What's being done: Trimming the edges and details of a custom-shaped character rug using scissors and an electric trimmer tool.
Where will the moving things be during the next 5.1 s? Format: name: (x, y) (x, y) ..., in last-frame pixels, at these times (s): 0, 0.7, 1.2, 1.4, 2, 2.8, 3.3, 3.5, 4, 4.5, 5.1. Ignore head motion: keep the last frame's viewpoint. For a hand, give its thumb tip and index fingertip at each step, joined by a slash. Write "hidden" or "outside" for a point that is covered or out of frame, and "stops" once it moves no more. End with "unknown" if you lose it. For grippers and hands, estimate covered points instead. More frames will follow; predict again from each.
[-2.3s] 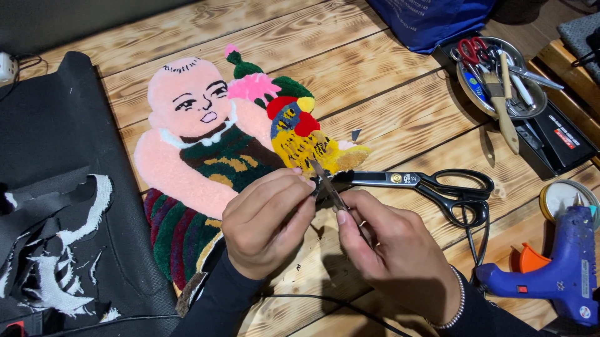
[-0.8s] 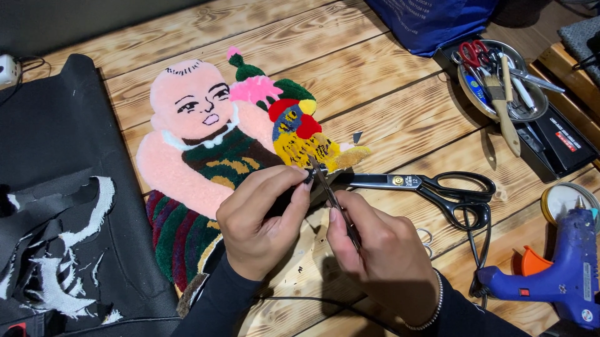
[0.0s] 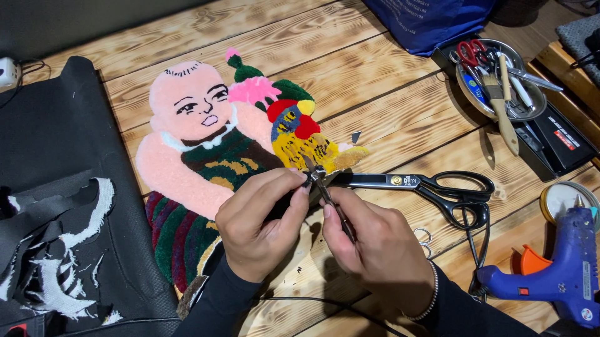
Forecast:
slim metal utility knife: (329, 198) (362, 171) (368, 177) (367, 172) (377, 165) (386, 177) (389, 180) (390, 175) (390, 174) (361, 188) (328, 215)
left hand: (303, 188)/(296, 176) (310, 188)/(305, 176) (308, 183)/(301, 168) (307, 180)/(297, 162) (310, 180)/(301, 159) (323, 205)/(320, 188) (322, 220)/(325, 204) (323, 221)/(326, 203) (323, 218)/(326, 201) (299, 211)/(309, 178) (295, 223)/(294, 194)
right hand: (325, 215)/(323, 200) (328, 186)/(327, 183) (333, 194)/(334, 188) (333, 185)/(336, 169) (345, 176)/(343, 172) (344, 198)/(347, 185) (347, 210)/(348, 193) (346, 207)/(352, 190) (346, 205)/(353, 186) (365, 196)/(356, 212) (334, 208)/(323, 237)

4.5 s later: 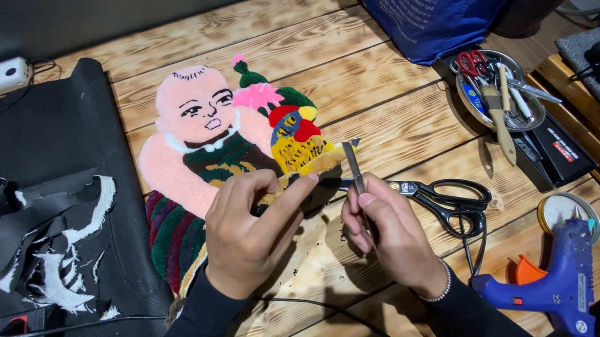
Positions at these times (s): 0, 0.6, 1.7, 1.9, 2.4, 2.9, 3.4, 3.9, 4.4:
tufted rug of a child with a rooster: (234, 171) (242, 176) (238, 178) (236, 180) (232, 184) (230, 183) stops
slim metal utility knife: (360, 189) (327, 214) (329, 199) (328, 199) (329, 200) (327, 202) (328, 202) stops
left hand: (299, 209)/(309, 176) (295, 219)/(294, 191) (316, 234)/(315, 208) (318, 234)/(313, 209) (316, 236)/(311, 214) (314, 232)/(306, 212) (314, 238)/(307, 213) stops
right hand: (364, 197)/(354, 212) (334, 207)/(322, 234) (339, 207)/(336, 233) (339, 206)/(334, 230) (339, 209)/(338, 235) (338, 213)/(338, 240) (339, 213)/(339, 239) (340, 214)/(342, 238) (341, 217)/(344, 245)

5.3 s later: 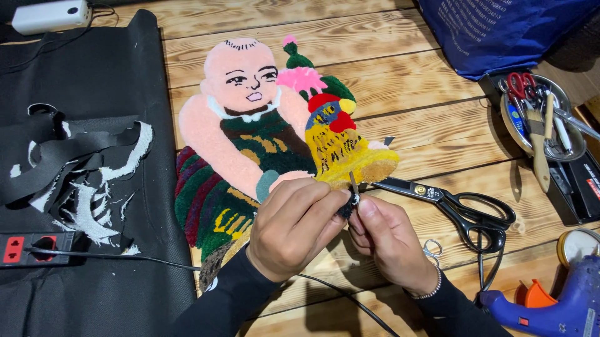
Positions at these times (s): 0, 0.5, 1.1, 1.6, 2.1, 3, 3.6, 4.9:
slim metal utility knife: (355, 190) (355, 190) (354, 190) (351, 190) (368, 183) (400, 185) (370, 195) (356, 191)
right hand: (365, 205)/(362, 233) (365, 206)/(361, 235) (363, 204)/(356, 233) (360, 202)/(354, 230) (375, 197)/(358, 215) (358, 200)/(360, 196) (380, 197)/(362, 225) (364, 204)/(360, 234)

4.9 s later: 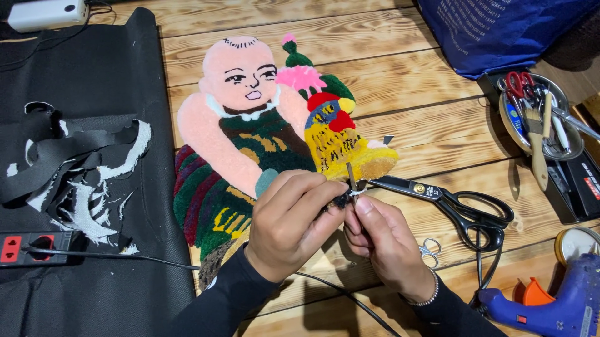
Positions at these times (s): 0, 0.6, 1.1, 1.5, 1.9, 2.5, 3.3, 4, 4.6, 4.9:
tufted rug of a child with a rooster: (268, 145) (267, 147) (267, 147) (268, 147) (268, 146) (266, 149) (261, 154) (256, 159) stops
slim metal utility knife: (354, 190) (352, 192) (363, 189) (353, 189) (352, 192) (390, 198) (428, 153) (448, 149) (439, 164) (439, 164)
small silver scissors: (427, 250) (427, 250) (427, 250) (427, 250) (427, 250) (427, 250) (427, 250) (427, 250) (427, 250) (387, 250)
left hand: (338, 206)/(336, 186) (335, 204)/(334, 185) (335, 205)/(335, 186) (335, 205)/(335, 185) (335, 202)/(333, 183) (337, 203)/(337, 183) (322, 179)/(322, 159) (316, 180)/(316, 160) (319, 176)/(319, 157) (322, 178)/(319, 160)
right hand: (362, 202)/(358, 232) (362, 204)/(357, 231) (370, 200)/(361, 228) (360, 202)/(355, 229) (360, 204)/(353, 230) (356, 201)/(356, 190) (435, 170)/(424, 152) (446, 163)/(431, 164) (413, 205)/(420, 190) (403, 245)/(405, 228)

